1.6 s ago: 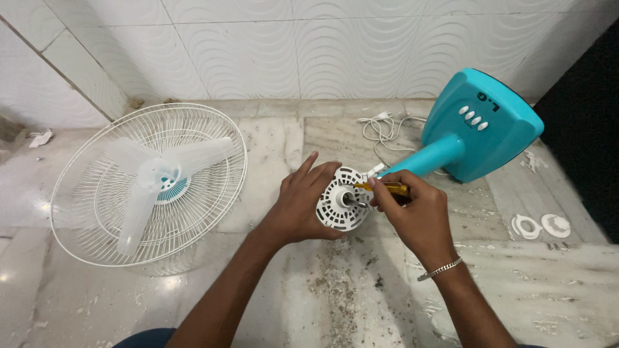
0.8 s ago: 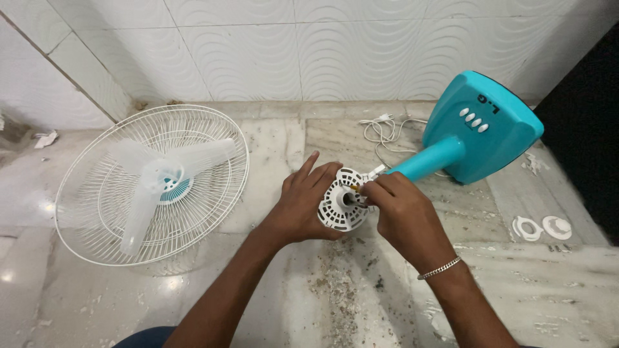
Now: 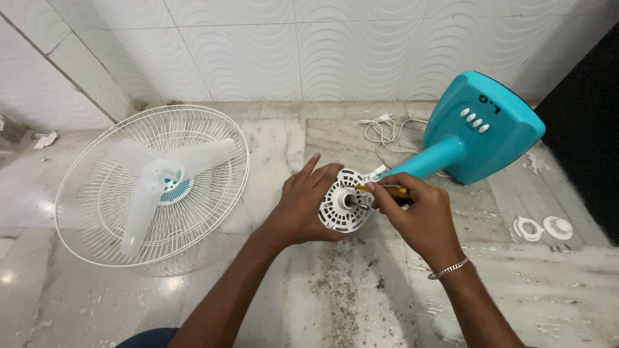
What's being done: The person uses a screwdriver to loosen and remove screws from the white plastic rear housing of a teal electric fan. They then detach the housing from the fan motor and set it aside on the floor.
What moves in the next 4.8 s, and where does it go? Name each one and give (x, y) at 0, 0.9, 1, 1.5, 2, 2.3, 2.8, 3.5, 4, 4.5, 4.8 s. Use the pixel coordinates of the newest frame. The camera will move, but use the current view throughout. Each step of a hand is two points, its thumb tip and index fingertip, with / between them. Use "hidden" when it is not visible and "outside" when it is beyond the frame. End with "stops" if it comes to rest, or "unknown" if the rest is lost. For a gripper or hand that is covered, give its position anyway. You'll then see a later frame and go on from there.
yellow-handled screwdriver: (375, 189) (373, 188) (368, 190) (359, 189) (381, 174) (378, 185) (376, 184) (369, 186) (367, 189) (377, 184) (373, 184)
right hand: (373, 188)/(376, 184) (372, 195)/(375, 187) (379, 195)/(372, 182) (383, 204)/(364, 195) (387, 188)/(385, 174) (381, 184)/(380, 180) (380, 182)/(380, 177) (378, 191)/(371, 181) (395, 201)/(375, 189) (378, 181)/(381, 179) (377, 182)/(378, 177)

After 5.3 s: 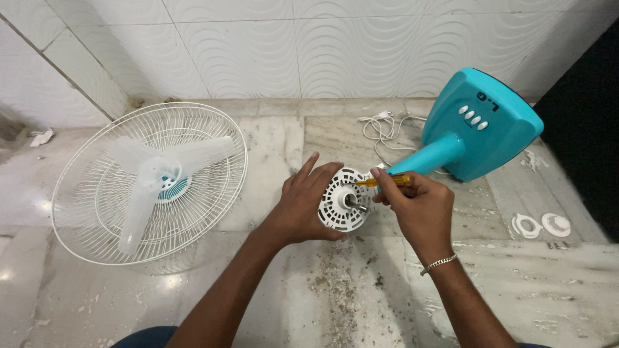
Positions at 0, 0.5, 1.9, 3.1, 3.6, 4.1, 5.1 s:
right hand: (377, 175)/(381, 182) (376, 192)/(372, 181) (374, 188)/(377, 181) (388, 181)/(394, 174) (380, 184)/(381, 181) (379, 183)/(382, 180) (383, 192)/(387, 178)

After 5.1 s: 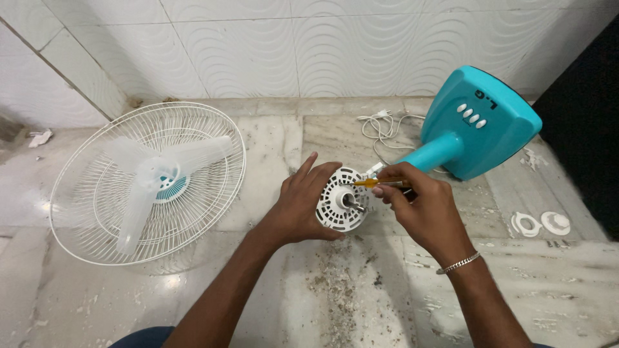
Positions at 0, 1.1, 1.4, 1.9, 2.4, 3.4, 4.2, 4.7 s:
yellow-handled screwdriver: (374, 183) (441, 207) (422, 230) (425, 247) stops
right hand: (379, 190)/(383, 176) (442, 212)/(454, 212) (425, 239)/(433, 236) (414, 236)/(432, 240) (389, 194)/(397, 194) (346, 188)/(352, 189) (345, 193)/(350, 194) (346, 190)/(355, 191)

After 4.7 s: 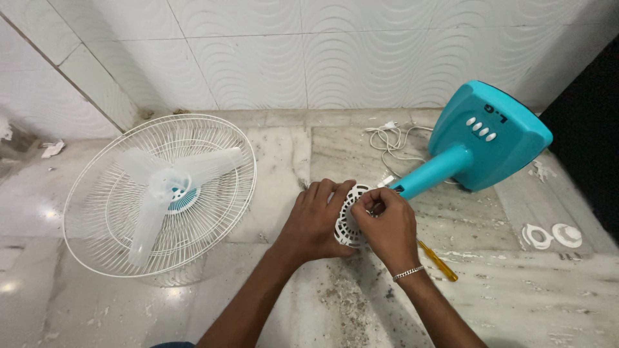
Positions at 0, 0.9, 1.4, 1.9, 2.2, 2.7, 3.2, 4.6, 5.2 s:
small metal screw: hidden (402, 189) (439, 200) (476, 230) (514, 228) (560, 245) (564, 260) hidden hidden
left hand: (351, 250)/(352, 183) (352, 238)/(338, 170) (362, 240)/(333, 168) (365, 240)/(333, 166) (364, 239)/(334, 167) (361, 238)/(332, 166) (359, 237)/(332, 167) (357, 237)/(329, 166) (358, 248)/(327, 165)
right hand: (358, 204)/(366, 205) (416, 186)/(416, 188) (444, 209)/(436, 197) (472, 235)/(477, 234) (518, 243)/(520, 232) (562, 254)/(563, 250) (566, 268)/(569, 267) (573, 238)/(577, 241) (409, 209)/(408, 204)

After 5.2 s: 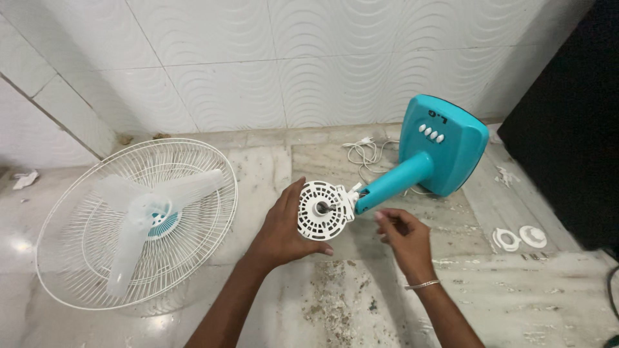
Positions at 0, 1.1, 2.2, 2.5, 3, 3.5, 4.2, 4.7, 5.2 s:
yellow-handled screwdriver: (407, 262) (407, 262) (407, 262) (407, 262) (407, 262) (407, 262) (407, 262) (391, 241) (374, 196)
teal fan body with white motor housing: (398, 180) (396, 193) (393, 198) stops
left hand: (332, 254)/(301, 178) (313, 248)/(301, 185) (313, 249)/(288, 183) (312, 235)/(278, 174) (333, 229)/(291, 169) (313, 227)/(300, 178) (323, 220)/(296, 174) (319, 231)/(293, 169) (329, 229)/(285, 167)
right hand: (378, 216)/(378, 212) (456, 187)/(500, 164) (348, 242)/(349, 200) (344, 250)/(341, 207) (336, 216)/(347, 177) (327, 224)/(325, 207) (397, 233)/(402, 227) (395, 251)/(400, 247) (380, 195)/(378, 191)

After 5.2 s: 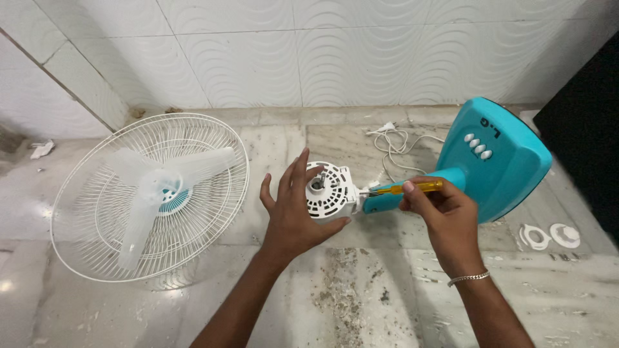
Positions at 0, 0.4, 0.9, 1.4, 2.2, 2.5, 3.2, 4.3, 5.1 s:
yellow-handled screwdriver: (402, 189) (391, 186) (387, 187) (387, 192) (433, 180) (407, 189) (369, 208) (399, 206) (332, 221)
left hand: (348, 222)/(303, 153) (349, 216)/(303, 158) (343, 214)/(308, 162) (348, 209)/(317, 170) (346, 207)/(320, 174) (347, 208)/(320, 173) (342, 207)/(316, 167) (311, 238)/(287, 179) (310, 235)/(309, 176)
right hand: (409, 188)/(406, 183) (393, 183)/(392, 179) (393, 183)/(389, 183) (400, 187)/(393, 189) (451, 170)/(445, 171) (394, 188)/(389, 181) (352, 204)/(351, 193) (408, 191)/(394, 193) (337, 223)/(336, 212)

